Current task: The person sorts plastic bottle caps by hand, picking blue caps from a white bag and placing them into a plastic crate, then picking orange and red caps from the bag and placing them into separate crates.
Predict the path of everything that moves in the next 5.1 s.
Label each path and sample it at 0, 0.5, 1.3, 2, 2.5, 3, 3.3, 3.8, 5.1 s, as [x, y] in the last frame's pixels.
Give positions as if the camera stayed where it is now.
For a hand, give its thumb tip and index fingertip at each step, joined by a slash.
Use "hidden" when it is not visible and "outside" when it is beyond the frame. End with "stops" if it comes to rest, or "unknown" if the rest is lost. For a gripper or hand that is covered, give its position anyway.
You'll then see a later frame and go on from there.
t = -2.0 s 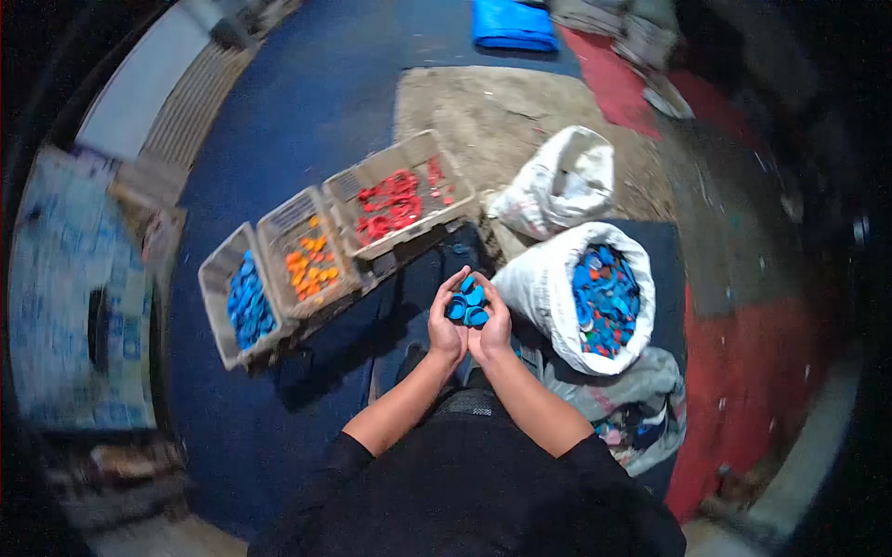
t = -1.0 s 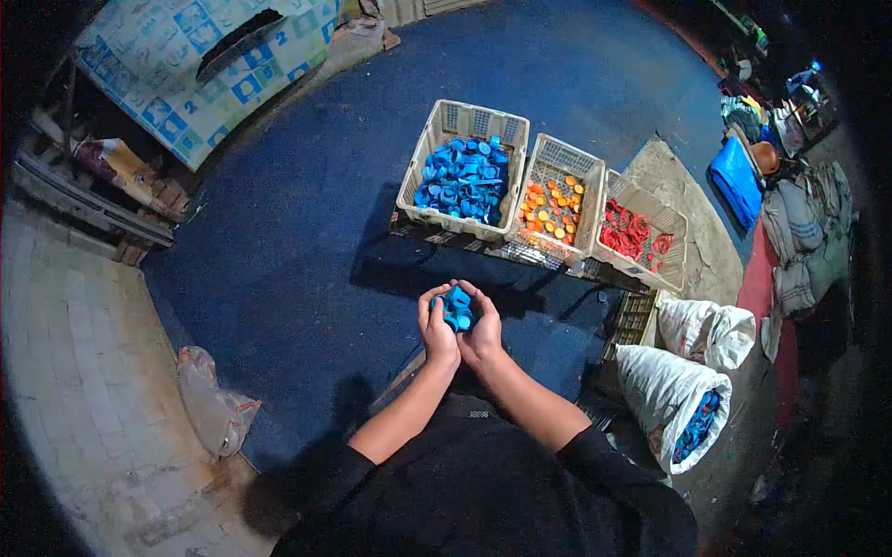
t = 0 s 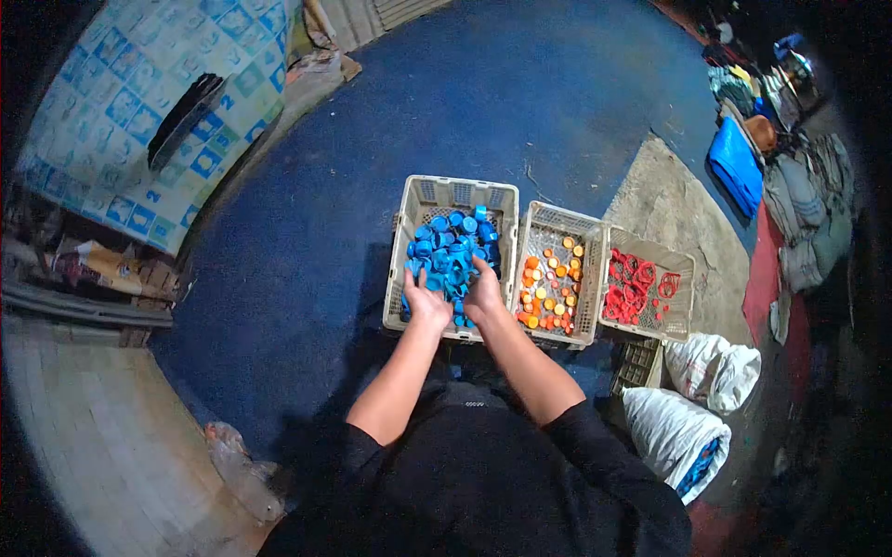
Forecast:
left hand: [404, 267]/[430, 260] [372, 361]/[379, 368] [536, 390]/[531, 389] [682, 438]/[685, 437] [690, 452]/[701, 456] [695, 452]/[701, 455] stops
right hand: [474, 256]/[458, 257] [549, 423]/[548, 423] [547, 495]/[546, 493] [558, 493]/[557, 490] [703, 475]/[710, 474] [699, 474]/[696, 472] [708, 474]/[711, 472] [690, 480]/[694, 478] [707, 508]/[711, 498]

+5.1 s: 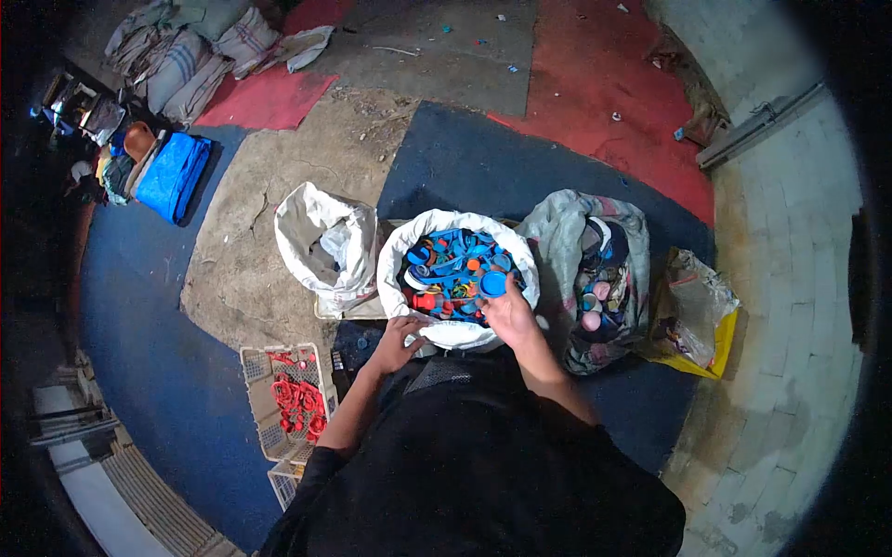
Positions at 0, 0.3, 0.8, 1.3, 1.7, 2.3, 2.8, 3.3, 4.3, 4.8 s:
blue plastic cap: [493, 284] [493, 285] [423, 324] [394, 347] [392, 355] [416, 329] [435, 317] [433, 323] [384, 314] [392, 323]
light blue plastic cap: hidden hidden hidden hidden hidden [512, 284] [492, 288] [483, 283] hidden hidden
left hand: [423, 342]/[428, 324] [427, 336]/[425, 321] [401, 295]/[430, 299] [379, 318]/[400, 318] [378, 330]/[396, 327] [406, 302]/[423, 302] [429, 291]/[446, 291] [426, 297]/[443, 298] [395, 302]/[396, 294] [396, 313]/[403, 307]
right hand: [514, 275]/[494, 268] [507, 281]/[500, 279] [457, 322]/[463, 301] [444, 326]/[444, 308] [484, 296]/[493, 269] [503, 285]/[506, 281] [509, 288]/[487, 288] [480, 302]/[481, 285] [472, 310]/[488, 309] [419, 292]/[422, 271]

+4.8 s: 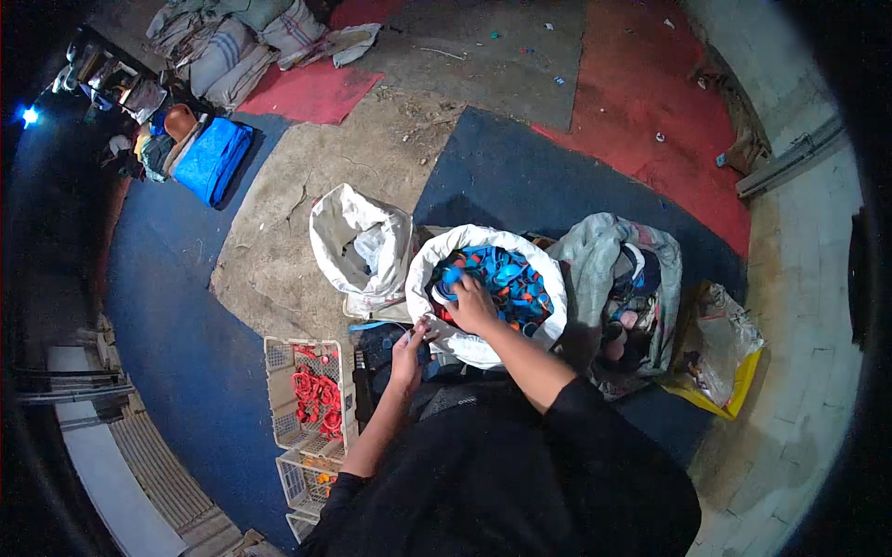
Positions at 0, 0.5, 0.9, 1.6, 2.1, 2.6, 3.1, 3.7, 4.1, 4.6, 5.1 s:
blue plastic cap: [416, 335] [423, 346] [453, 333] [471, 338] [428, 347] [416, 363] [416, 363] [421, 365] [434, 362] [454, 346] [459, 348]
blue plastic cap: [452, 280] [471, 306] [494, 320] hidden hidden hidden hidden hidden hidden hidden hidden
blue plastic cap: hidden hidden hidden hidden hidden hidden [528, 274] [522, 297] [527, 314] [518, 330] [471, 339]
left hand: [421, 326]/[429, 320] [421, 321]/[430, 316] [438, 307]/[459, 312] [471, 312]/[482, 319] [419, 325]/[429, 330] [405, 341]/[417, 345] [405, 343]/[415, 346] [413, 342]/[424, 346] [425, 338]/[440, 343] [439, 319]/[459, 328] [452, 323]/[469, 322]
right hand: [447, 306]/[452, 286] [469, 307]/[474, 298] [507, 325]/[500, 312] [482, 356]/[480, 345] [489, 340]/[492, 331] [527, 281]/[533, 259] [524, 283]/[540, 267] [514, 302]/[533, 281] [518, 327]/[531, 314] [538, 329]/[513, 324] [467, 369]/[463, 354]

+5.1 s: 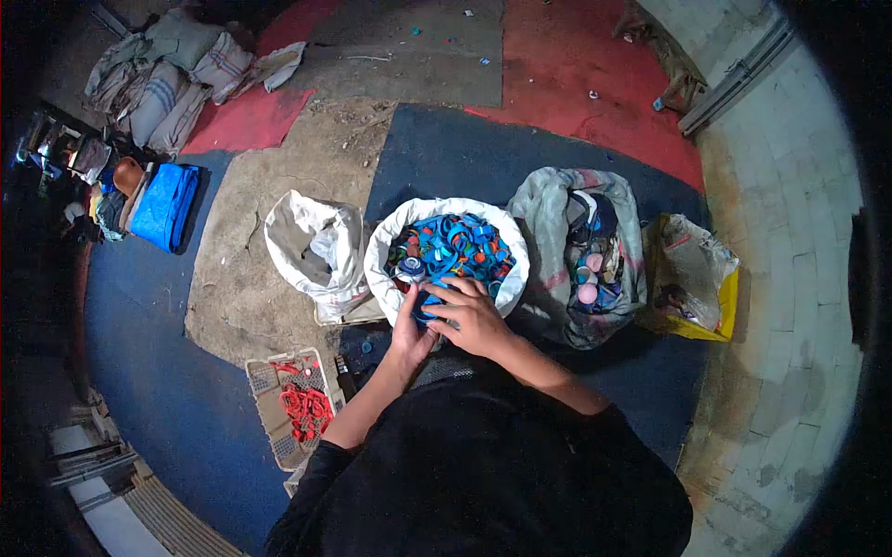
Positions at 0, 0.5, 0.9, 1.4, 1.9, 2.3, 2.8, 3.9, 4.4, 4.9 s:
blue plastic cap: [425, 309] [380, 336] [373, 350] [383, 349] [405, 322] [424, 306] [427, 304] [425, 293] [431, 285] [425, 282]
blue plastic cap: hidden hidden hidden [492, 265] [480, 267] [481, 259] [481, 264] [461, 252] [463, 244] [480, 240]
left hand: [412, 285]/[429, 282] [371, 319]/[373, 318] [363, 333]/[367, 332] [372, 332]/[376, 330] [392, 303]/[401, 304] [403, 284]/[421, 287] [407, 281]/[425, 285] [409, 269]/[427, 273] [417, 261]/[433, 268] [401, 258]/[425, 264]
right hand: [436, 325]/[428, 311] [471, 306]/[479, 301] [483, 241]/[488, 222] [482, 264]/[488, 260] [493, 269]/[488, 257] [484, 277]/[486, 242] [469, 279]/[478, 243] [473, 246]/[468, 243] [465, 254]/[468, 247] [493, 240]/[479, 223]

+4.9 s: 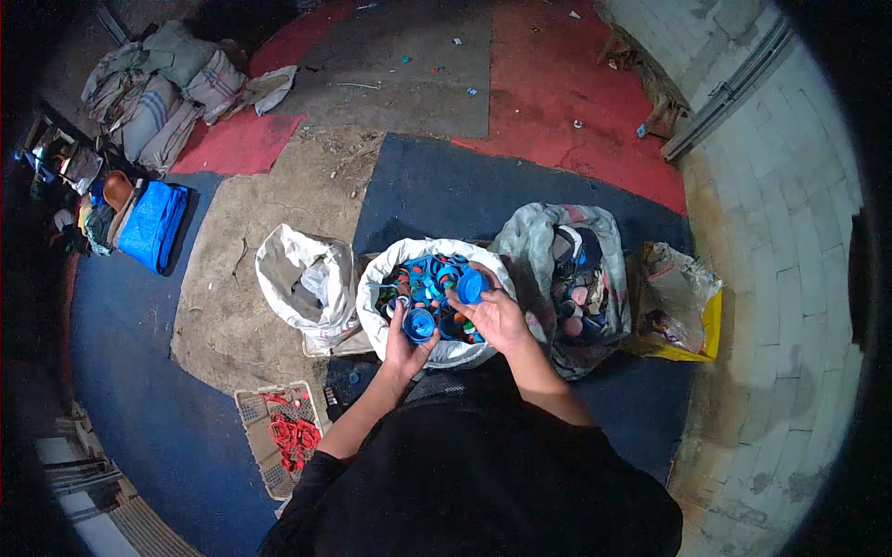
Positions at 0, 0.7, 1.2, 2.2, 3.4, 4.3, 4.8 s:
blue plastic cap: [418, 324] [418, 337] [374, 360] [417, 356] [427, 333] hidden hidden
blue plastic cap: [472, 287] [423, 331] [373, 356] [412, 353] [427, 332] hidden hidden
blue plastic cap with tear strip: hidden hidden hidden [452, 295] [461, 281] [412, 330] [388, 347]
left hand: [395, 302]/[418, 306] [411, 326]/[415, 319] [368, 361]/[367, 345] [409, 355]/[411, 343] [414, 324]/[420, 317] [402, 339]/[402, 322] [385, 348]/[384, 331]
right hand: [486, 287]/[471, 270] [423, 349]/[423, 339] [459, 346]/[460, 341] [454, 310]/[464, 305] [480, 278]/[464, 275] [424, 359]/[415, 339] [458, 323]/[457, 310]

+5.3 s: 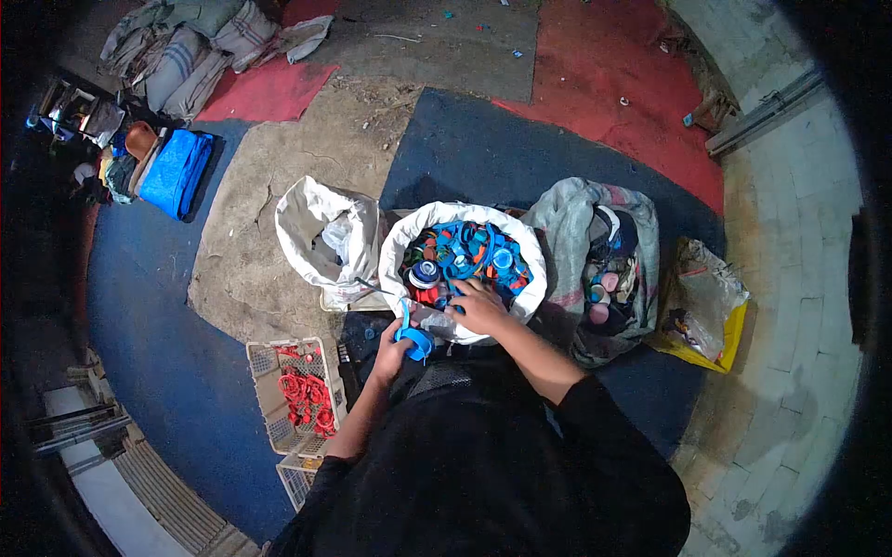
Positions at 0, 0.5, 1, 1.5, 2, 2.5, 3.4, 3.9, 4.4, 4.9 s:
blue plastic cap with tear strip: [414, 341] [414, 339] [444, 299] [450, 298] [417, 322] [372, 387] outside outside outside hidden
large blue plastic cap: hidden [501, 283] [492, 285] [481, 297] [455, 311] [391, 357] outside outside outside hidden
left hand: [412, 342]/[417, 326] [411, 343]/[416, 314] [443, 303]/[440, 287] [456, 311]/[456, 288] [431, 326]/[422, 307] [386, 383]/[370, 374] outside outside outside outside
right hand: [453, 311]/[452, 303] [502, 284]/[505, 274] [502, 305]/[491, 292] [468, 304]/[482, 304] [446, 314]/[448, 299] [385, 362]/[379, 351] outside outside outside outside/[346, 555]

